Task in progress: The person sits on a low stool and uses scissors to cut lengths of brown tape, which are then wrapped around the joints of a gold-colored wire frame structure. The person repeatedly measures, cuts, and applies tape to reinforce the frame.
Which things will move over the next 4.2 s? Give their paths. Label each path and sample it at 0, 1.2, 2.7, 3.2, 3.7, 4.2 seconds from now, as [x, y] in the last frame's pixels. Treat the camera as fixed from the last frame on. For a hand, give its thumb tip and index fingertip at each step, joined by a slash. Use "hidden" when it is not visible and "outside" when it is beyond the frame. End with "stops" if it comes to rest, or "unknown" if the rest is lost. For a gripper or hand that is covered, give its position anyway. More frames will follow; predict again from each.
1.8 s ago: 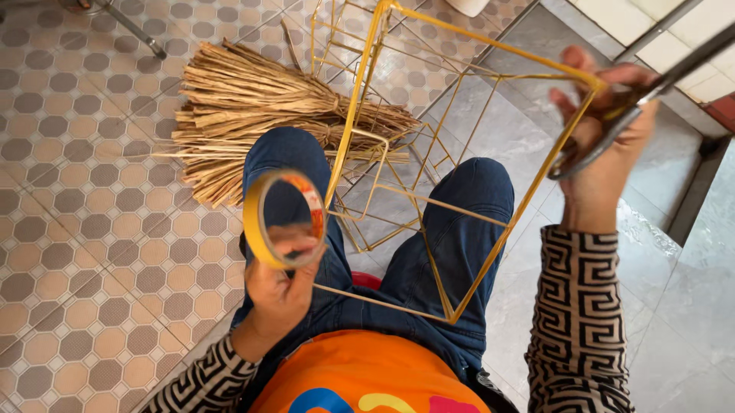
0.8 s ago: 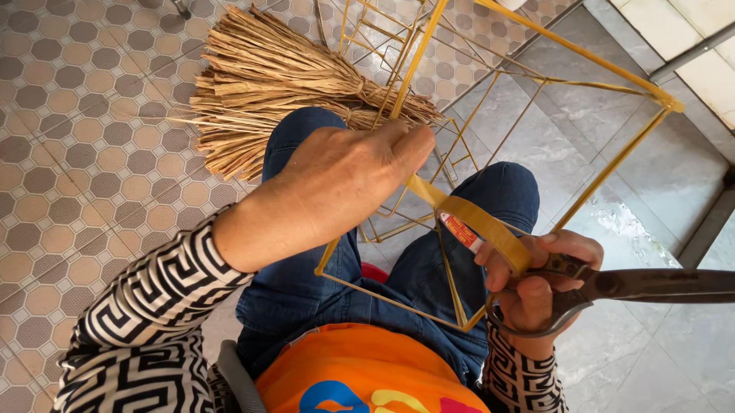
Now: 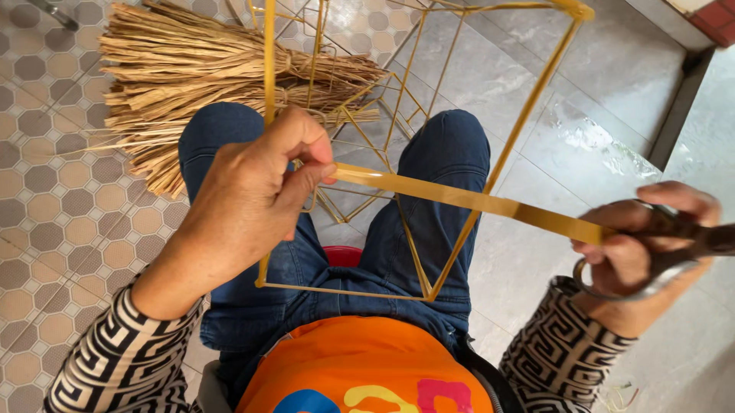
roll of brown tape: [597, 235] [493, 202] [523, 196] [526, 190] [697, 109] [154, 12]
large dark scissors: [689, 243] [582, 207] [550, 283] [465, 250] [489, 227] [535, 186]
gold wire frame: [396, 138] [386, 139] [383, 124] [383, 124] [383, 124] [382, 132]
left hand: [321, 167]/[316, 154] [372, 193]/[393, 174] [497, 179]/[502, 170] [509, 183]/[508, 166] [616, 142]/[625, 128] [201, 112]/[179, 89]
right hand: [632, 249]/[657, 200] [531, 205]/[542, 180] [493, 299]/[513, 265] [436, 262]/[440, 238] [462, 235]/[458, 223] [481, 174]/[501, 151]

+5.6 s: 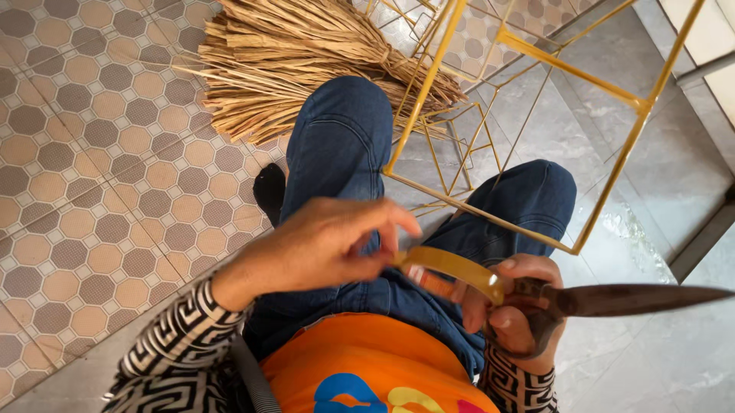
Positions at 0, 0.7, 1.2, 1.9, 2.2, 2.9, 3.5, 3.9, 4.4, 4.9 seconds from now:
roll of brown tape: [452, 274] [446, 223] [475, 259] [587, 265] [567, 255] [539, 247] [577, 266] [588, 262] [602, 257] [638, 265]
large dark scissors: [580, 302] [572, 273] [603, 300] [666, 320] [651, 302] [603, 282] [619, 301] [653, 338] [508, 318] [510, 297]
gold wire frame: [528, 103] [534, 82] [534, 108] [516, 119] [541, 113] [560, 82] [678, 102] [623, 125] stops
left hand: [380, 265]/[409, 230] [390, 167]/[385, 147] [391, 185]/[383, 157] [377, 174]/[376, 142] [417, 203]/[445, 188] [514, 251]/[544, 226] [591, 279]/[637, 263] [559, 242]/[553, 238] [566, 253]/[578, 241] [586, 263]/[593, 258]
right hand: [500, 318]/[503, 265] [484, 266]/[504, 224] [525, 316]/[532, 254] [594, 297]/[640, 275] [583, 285]/[618, 261] [550, 269]/[586, 242] [573, 282]/[621, 257] [583, 306]/[656, 293] [476, 330]/[482, 300] [484, 294]/[484, 273]

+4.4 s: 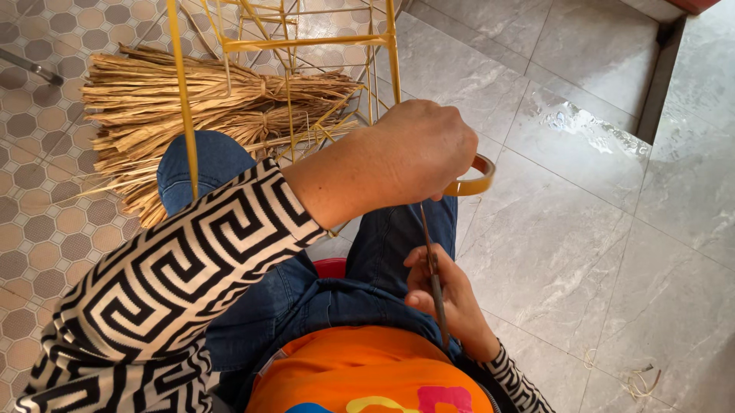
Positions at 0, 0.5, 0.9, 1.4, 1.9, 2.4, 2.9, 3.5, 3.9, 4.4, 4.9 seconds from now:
roll of brown tape: [467, 176] [491, 167] [343, 23] [110, 164] [162, 156] [207, 151] [177, 154] [135, 171] [153, 163] [181, 151] [312, 253]
large dark scissors: [434, 270] [425, 251] [515, 240] [429, 201] [495, 79] outside [500, 82] [466, 193] [447, 148] [454, 122] [422, 196]
gold wire frame: [293, 75] [293, 75] [293, 75] [267, 87] [324, 78] [379, 67] [352, 110] [325, 141] [299, 125] [291, 102] [256, 114]
left hand: [437, 187]/[441, 172] [451, 189]/[454, 181] [325, 74]/[322, 56] [140, 198]/[134, 189] [200, 190]/[194, 184] [234, 186]/[229, 178] [200, 193]/[198, 182] [165, 215]/[166, 201] [185, 206]/[183, 189] [209, 188]/[207, 175] [274, 291]/[269, 268]
right hand: [405, 297]/[410, 265] [396, 260]/[399, 240] [447, 221]/[470, 212] [387, 202]/[402, 168] [484, 91]/[463, 77] outside unknown

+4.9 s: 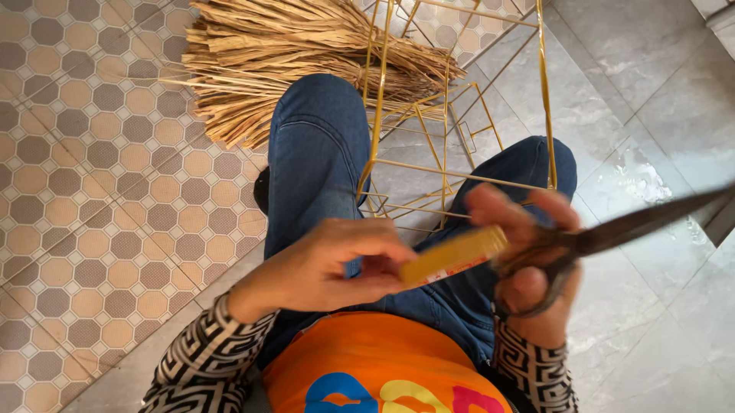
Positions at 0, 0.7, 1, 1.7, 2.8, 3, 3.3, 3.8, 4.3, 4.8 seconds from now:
roll of brown tape: [452, 257] [428, 194] [438, 198] [583, 214] [552, 194] [554, 193] [560, 193] [576, 191] [593, 213] [633, 207]
large dark scissors: [586, 243] [549, 205] [558, 197] [645, 251] [611, 235] [607, 234] [614, 234] [659, 292] [519, 272] [524, 252]
gold wire frame: [459, 92] [449, 78] [462, 90] [471, 114] [466, 101] [463, 101] [482, 100] stops
left hand: [394, 277]/[404, 254] [366, 158]/[367, 119] [379, 179]/[387, 137] [375, 163]/[380, 131] [514, 199]/[533, 167] [524, 196]/[514, 185] [549, 196]/[538, 166] [550, 179]/[549, 180] [549, 190]/[567, 196] [600, 184]/[605, 193]
right hand: [533, 267]/[548, 202] [475, 217]/[486, 180] [490, 226]/[496, 182] [585, 230]/[631, 205] [558, 216]/[592, 202] [555, 218]/[590, 201] [560, 216]/[597, 202] [578, 259]/[634, 244] [488, 284]/[497, 259] [496, 245]/[504, 226]

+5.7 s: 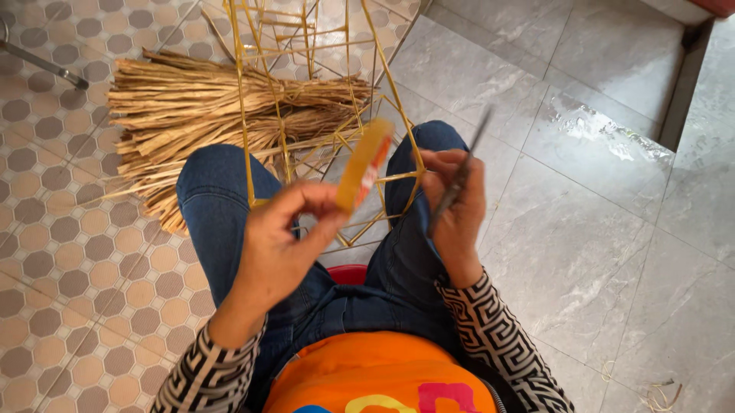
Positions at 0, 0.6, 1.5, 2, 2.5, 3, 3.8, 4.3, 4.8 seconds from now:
roll of brown tape: [365, 166] [415, 244] [445, 239] [448, 235] [453, 238] [460, 239] [460, 261] [374, 260] [383, 232]
large dark scissors: [462, 172] [476, 225] [483, 198] [484, 195] [488, 195] [492, 197] [512, 242] [423, 221] [427, 198]
left hand: [344, 217]/[346, 200] [367, 254]/[373, 222] [402, 379]/[418, 344] outside/[458, 382] outside outside [403, 279]/[399, 278] [305, 277]/[296, 275] [312, 243]/[304, 239]
right hand: [424, 177]/[441, 155] [432, 248]/[434, 218] [457, 207]/[448, 191] [457, 202]/[448, 186] [464, 207]/[451, 189] [470, 207]/[463, 188] [461, 243]/[476, 232] [397, 244]/[429, 201] [403, 214]/[437, 174]

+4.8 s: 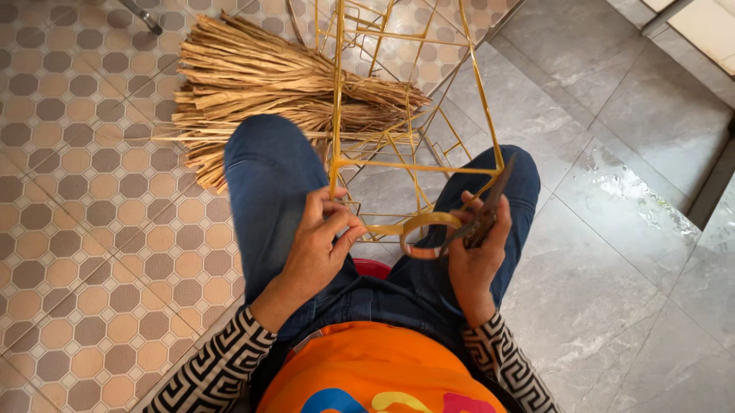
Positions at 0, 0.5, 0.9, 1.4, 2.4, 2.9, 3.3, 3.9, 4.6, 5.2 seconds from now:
roll of brown tape: [432, 235] [461, 186] [436, 214] [424, 197] [520, 175] [493, 160] [492, 157] [489, 155] [487, 109] [517, 169]
large dark scissors: [485, 212] [543, 144] [520, 228] [524, 196] [567, 193] [524, 193] [517, 190] [512, 188] [564, 216] [478, 250]
gold wire frame: [408, 115] [420, 128] [399, 129] [405, 128] [393, 138] [394, 131] [382, 129] [380, 123] [370, 121] [370, 121]
left hand: [364, 228]/[358, 223] [370, 192]/[363, 184] [345, 190]/[336, 186] [343, 174]/[334, 169] [357, 179]/[354, 178] [373, 204]/[390, 177] [410, 175]/[410, 167] [449, 170]/[448, 159] [490, 156]/[488, 147] [494, 159]/[497, 161]
right hand: [454, 223]/[502, 191] [483, 159]/[533, 126] [459, 229]/[497, 179] [462, 209]/[479, 161] [521, 191]/[555, 153] [486, 183]/[520, 156] [484, 180]/[519, 158] [484, 181]/[516, 159] [508, 212]/[552, 195] [458, 262]/[453, 250]

